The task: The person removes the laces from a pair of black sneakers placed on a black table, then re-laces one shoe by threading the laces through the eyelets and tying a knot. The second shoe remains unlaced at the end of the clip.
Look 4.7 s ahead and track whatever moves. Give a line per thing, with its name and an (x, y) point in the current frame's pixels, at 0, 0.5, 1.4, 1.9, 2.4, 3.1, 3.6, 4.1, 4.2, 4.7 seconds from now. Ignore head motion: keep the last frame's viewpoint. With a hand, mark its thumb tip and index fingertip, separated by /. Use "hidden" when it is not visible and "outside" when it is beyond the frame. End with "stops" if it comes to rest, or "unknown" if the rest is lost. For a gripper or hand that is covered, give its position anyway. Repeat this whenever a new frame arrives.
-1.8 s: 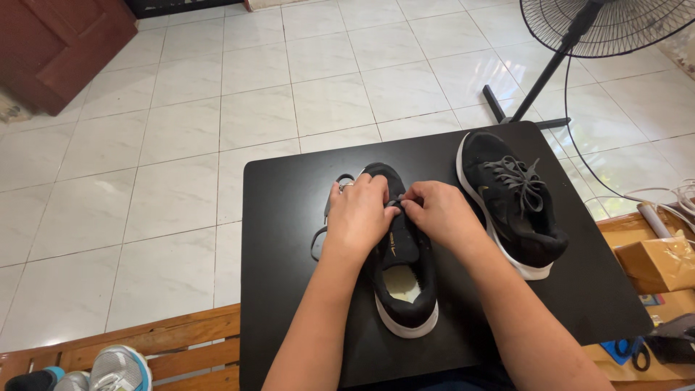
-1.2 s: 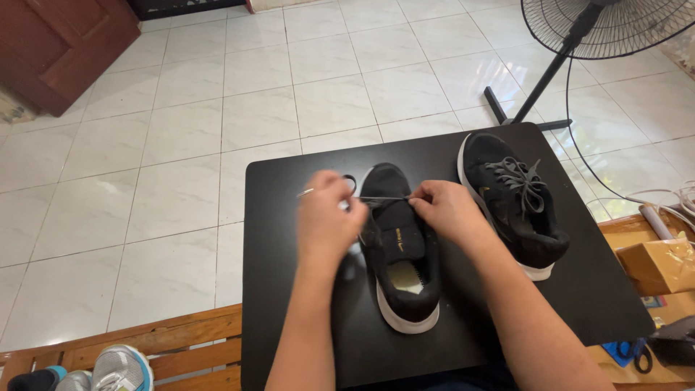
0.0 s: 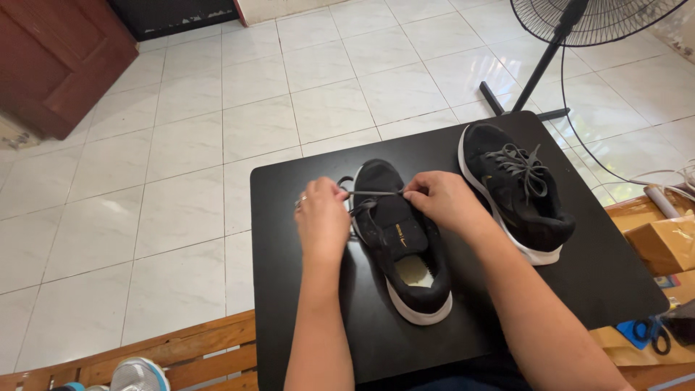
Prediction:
gray shoelace: (361, 197) (328, 204) (333, 203) (324, 218) (325, 224) (348, 199) (350, 217) (329, 195) stops
left hand: (343, 191)/(335, 194) (389, 199)/(381, 179) (355, 193)/(359, 197) (384, 213)/(375, 205) (379, 203)/(378, 201) (346, 193)/(351, 194) (326, 185)/(330, 185) (371, 196)/(367, 189) (372, 201)/(362, 202) (384, 199)/(383, 197)
right hand: (411, 196)/(412, 191) (406, 203)/(409, 201) (407, 205)/(411, 200) (402, 208)/(407, 203) (400, 207)/(406, 202) (407, 204)/(411, 201) (425, 191)/(418, 201) (432, 194)/(418, 200) (432, 194)/(418, 199) (407, 208)/(399, 193)

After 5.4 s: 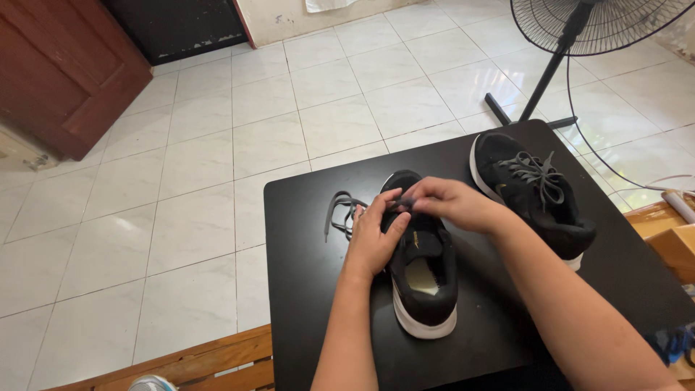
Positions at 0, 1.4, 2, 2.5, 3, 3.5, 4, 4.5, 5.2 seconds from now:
gray shoelace: (347, 211) (421, 208) (462, 226) (479, 212) (411, 205) (404, 205) (401, 206) (404, 206) (453, 215)
left hand: (409, 218)/(400, 193) (376, 213)/(364, 212) (405, 196)/(392, 180) (404, 218)/(408, 198) (407, 219)/(392, 206) (402, 217)/(390, 212) (402, 217)/(390, 213) (403, 218)/(391, 218) (395, 218)/(387, 223)
right hand: (423, 201)/(420, 203) (458, 158)/(466, 139) (416, 207)/(427, 205) (505, 179)/(517, 181) (423, 220)/(431, 210) (413, 219)/(424, 214) (414, 219)/(423, 213) (416, 217)/(428, 214) (476, 196)/(480, 203)

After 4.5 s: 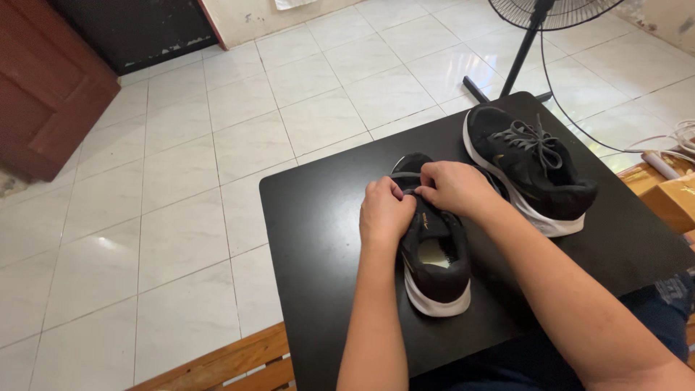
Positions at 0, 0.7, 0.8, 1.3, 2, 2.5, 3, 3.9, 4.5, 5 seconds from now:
black sneaker with white sole: (429, 235) (432, 230) (432, 230) (429, 222) (430, 221) (430, 195) (416, 210) (430, 204) stops
gray shoelace: (408, 184) (458, 187) (462, 184) (440, 181) (430, 182) (477, 176) (431, 175) (481, 189) (468, 177) (465, 176)
left hand: (409, 196)/(397, 197) (401, 196)/(394, 201) (402, 196)/(395, 201) (398, 195)/(397, 186) (402, 191)/(391, 186) (391, 181)/(385, 185) (379, 190)/(372, 193) (375, 139)/(375, 133) (423, 142)/(421, 148) (407, 136)/(407, 140)
right hand: (421, 194)/(432, 190) (479, 167)/(484, 173) (501, 148)/(505, 156) (446, 162)/(442, 149) (446, 191)/(455, 186) (484, 208)/(490, 205) (427, 175)/(421, 160) (480, 116)/(475, 114) (467, 117)/(460, 113) (463, 134)/(454, 129)

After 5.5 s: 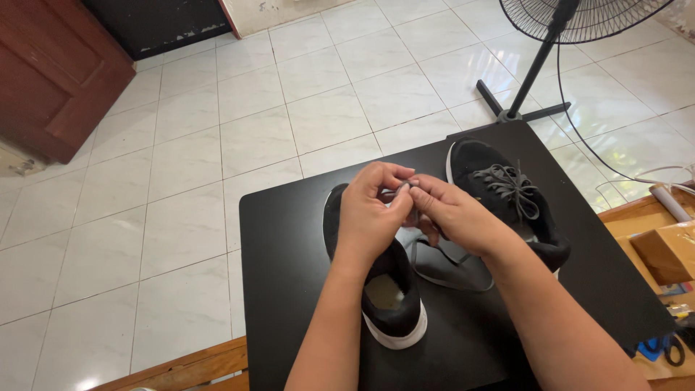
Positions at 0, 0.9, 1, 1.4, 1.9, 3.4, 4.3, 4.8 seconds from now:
black sneaker with white sole: (380, 272) (380, 272) (380, 272) (380, 272) (380, 272) (380, 272) (380, 272) (369, 262)
gray shoelace: (434, 248) (431, 149) (444, 135) (474, 161) (472, 154) (427, 209) (298, 248) (299, 227)
left hand: (404, 187)/(396, 185) (337, 171)/(338, 179) (330, 174)/(331, 184) (418, 189)/(431, 178) (370, 188)/(375, 211) (401, 176)/(407, 165) (304, 220)/(313, 207) (329, 246)/(321, 214)
right hand: (419, 187)/(405, 195) (470, 115)/(462, 146) (498, 93)/(486, 130) (558, 43)/(543, 90) (604, 48)/(582, 93) (413, 194)/(407, 153) (304, 340)/(295, 291) (386, 337)/(375, 285)

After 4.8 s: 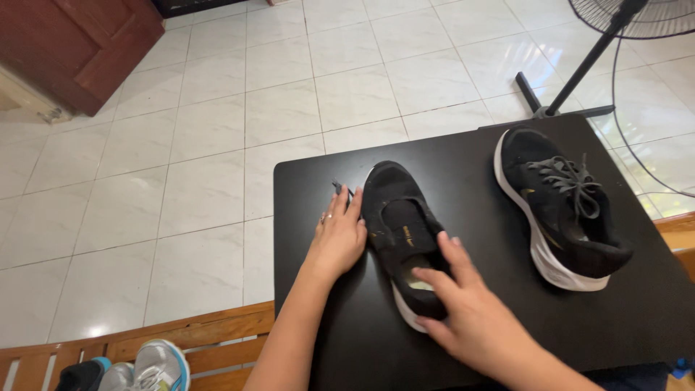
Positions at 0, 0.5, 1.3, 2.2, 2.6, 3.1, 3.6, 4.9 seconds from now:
black sneaker with white sole: (408, 241) (384, 200) (382, 209) stops
black sneaker with white sole: (558, 207) (558, 207) (540, 223) (505, 235) (509, 230) (508, 233) stops
gray shoelace: (567, 180) (567, 180) (567, 180) (522, 202) (527, 201) (553, 204) (534, 200) (545, 207)
left hand: (361, 221)/(355, 188) (343, 208)/(339, 181) (541, 231)/(524, 190) (500, 248)/(490, 209) (497, 237)/(495, 206) (497, 227)/(503, 210) (477, 188)/(483, 194) (509, 220)/(502, 215)
right hand: (419, 318)/(414, 265) (400, 275)/(399, 228) (553, 236)/(552, 189) (508, 212)/(507, 210) (563, 181)/(564, 184) (592, 191)/(604, 170) (517, 227)/(517, 217) (525, 239)/(519, 206)

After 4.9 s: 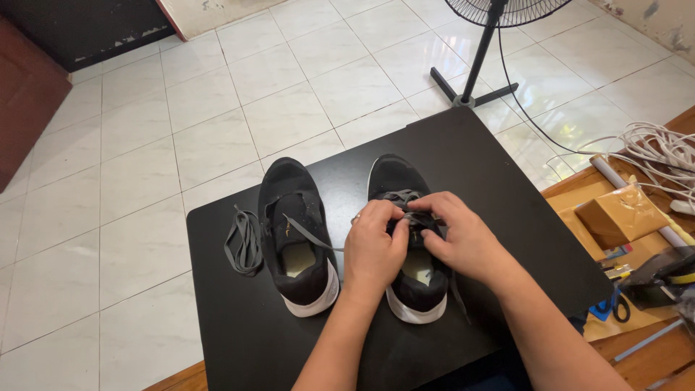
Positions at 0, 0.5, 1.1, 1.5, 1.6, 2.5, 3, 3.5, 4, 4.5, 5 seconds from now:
gray shoelace: (406, 211) (409, 211) (409, 206) (399, 208) (398, 208) (406, 203) (403, 200) (402, 207) (399, 202) (397, 206) (390, 213)
left hand: (406, 221)/(399, 218) (388, 209)/(392, 205) (419, 223)/(413, 216) (366, 204)/(369, 205) (353, 204)/(358, 201) (416, 232)/(412, 221) (415, 228)/(412, 217) (393, 219)/(390, 220) (405, 238)/(398, 239) (403, 248)/(399, 251) (351, 218)/(344, 206)
right hand: (429, 235)/(417, 205) (434, 225)/(437, 202) (429, 227)/(433, 212) (435, 225)/(424, 217) (434, 226)/(423, 218) (427, 235)/(425, 215) (427, 235)/(425, 214) (425, 233)/(426, 216) (429, 226)/(419, 215) (434, 221)/(423, 215) (439, 219)/(425, 213)

